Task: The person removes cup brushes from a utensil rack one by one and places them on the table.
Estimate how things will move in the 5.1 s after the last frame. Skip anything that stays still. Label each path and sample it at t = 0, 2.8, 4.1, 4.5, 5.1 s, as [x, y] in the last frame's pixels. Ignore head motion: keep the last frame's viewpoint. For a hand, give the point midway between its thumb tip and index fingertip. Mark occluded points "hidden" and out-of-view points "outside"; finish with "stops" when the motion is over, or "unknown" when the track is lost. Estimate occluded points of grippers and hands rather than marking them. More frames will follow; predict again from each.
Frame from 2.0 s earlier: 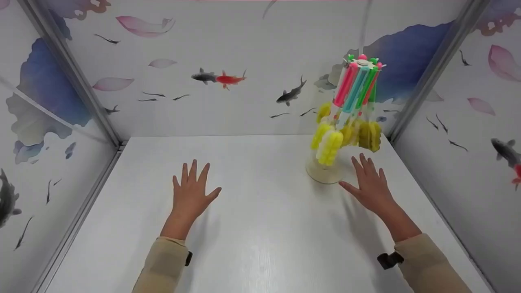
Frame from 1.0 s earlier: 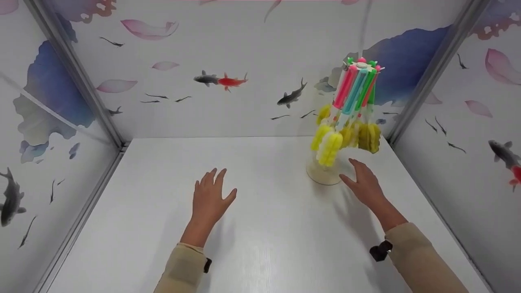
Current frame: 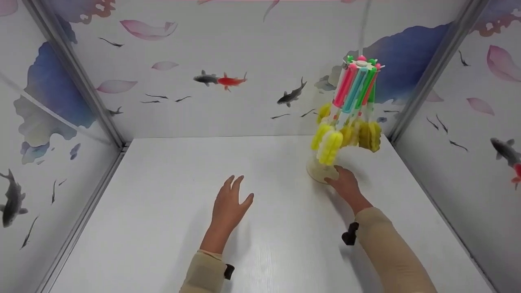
cream utensil rack with hanging brushes: [343, 124] [340, 125] [333, 133] [330, 135] [326, 137]
pink-handled yellow sponge brush: [335, 112] [332, 114] [324, 120] [320, 123] [317, 125]
blue-handled yellow sponge brush: [344, 117] [342, 121] [334, 127] [331, 129] [326, 132]
left hand: [251, 186] [274, 174] [271, 175] [273, 177] [275, 179]
right hand: [333, 173] [326, 159] [322, 166] [320, 168] [316, 170]

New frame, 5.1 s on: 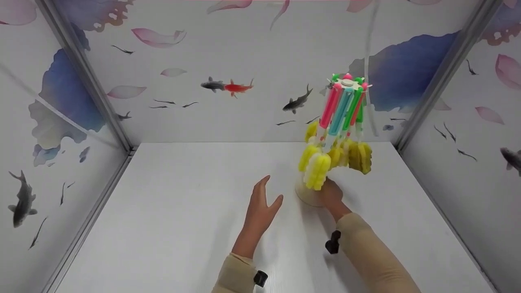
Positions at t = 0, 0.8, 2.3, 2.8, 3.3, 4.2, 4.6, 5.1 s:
cream utensil rack with hanging brushes: [331, 145] [321, 148] [293, 154] hidden hidden [280, 156] stops
pink-handled yellow sponge brush: [322, 133] [311, 137] [280, 143] hidden hidden [266, 146] stops
blue-handled yellow sponge brush: [331, 140] [319, 144] [289, 152] hidden hidden [273, 154] stops
left hand: [279, 186] [282, 186] [282, 187] [275, 185] [272, 185] stops
right hand: [321, 177] [311, 181] [287, 191] unknown

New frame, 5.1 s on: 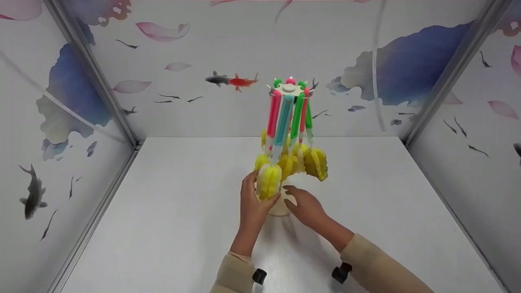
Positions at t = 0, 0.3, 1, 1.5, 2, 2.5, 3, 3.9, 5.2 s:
left hand: [273, 182] [273, 183] [266, 172] [266, 164] [265, 163] [269, 156] [271, 150] [269, 145] [273, 143]
right hand: [287, 195] [290, 195] [298, 185] [306, 166] [307, 144] [298, 130] [295, 116] [289, 101] [291, 99]

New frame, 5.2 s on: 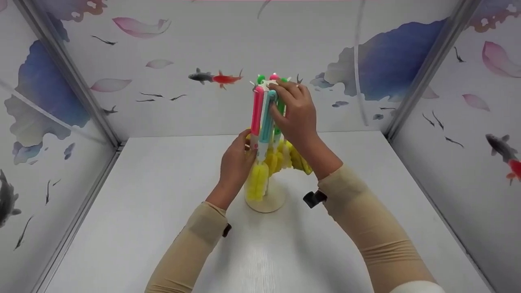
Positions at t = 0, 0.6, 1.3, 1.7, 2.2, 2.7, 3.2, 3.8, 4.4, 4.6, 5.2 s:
pink-handled yellow sponge brush: [254, 139] [250, 139] [244, 141] [238, 144] [233, 150] [223, 154] [214, 158] [203, 164] [186, 171] [181, 171] [181, 171]
left hand: [259, 139] [255, 140] [249, 142] [243, 144] [236, 151] [227, 156] [220, 160] [210, 165] [192, 171] [188, 172] [188, 171]

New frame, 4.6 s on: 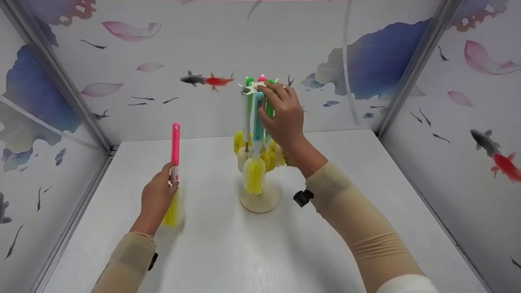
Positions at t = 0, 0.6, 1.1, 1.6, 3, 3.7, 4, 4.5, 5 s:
pink-handled yellow sponge brush: [175, 173] [175, 173] [175, 174] [174, 176] [178, 187] stops
left hand: [182, 174] [182, 174] [181, 174] [181, 176] [186, 186] [186, 186] [186, 184] [184, 180] [184, 166]

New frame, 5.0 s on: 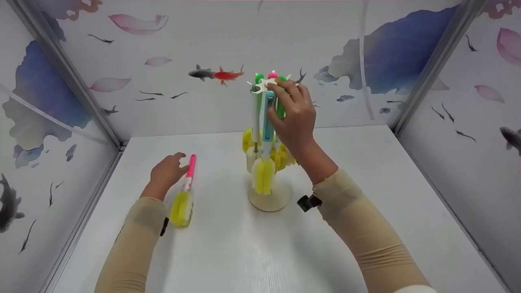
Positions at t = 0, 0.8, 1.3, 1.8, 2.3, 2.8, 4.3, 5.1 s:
left hand: [192, 163] [208, 164] [226, 169] [244, 170] [255, 164] [266, 154] [269, 158] [267, 161]

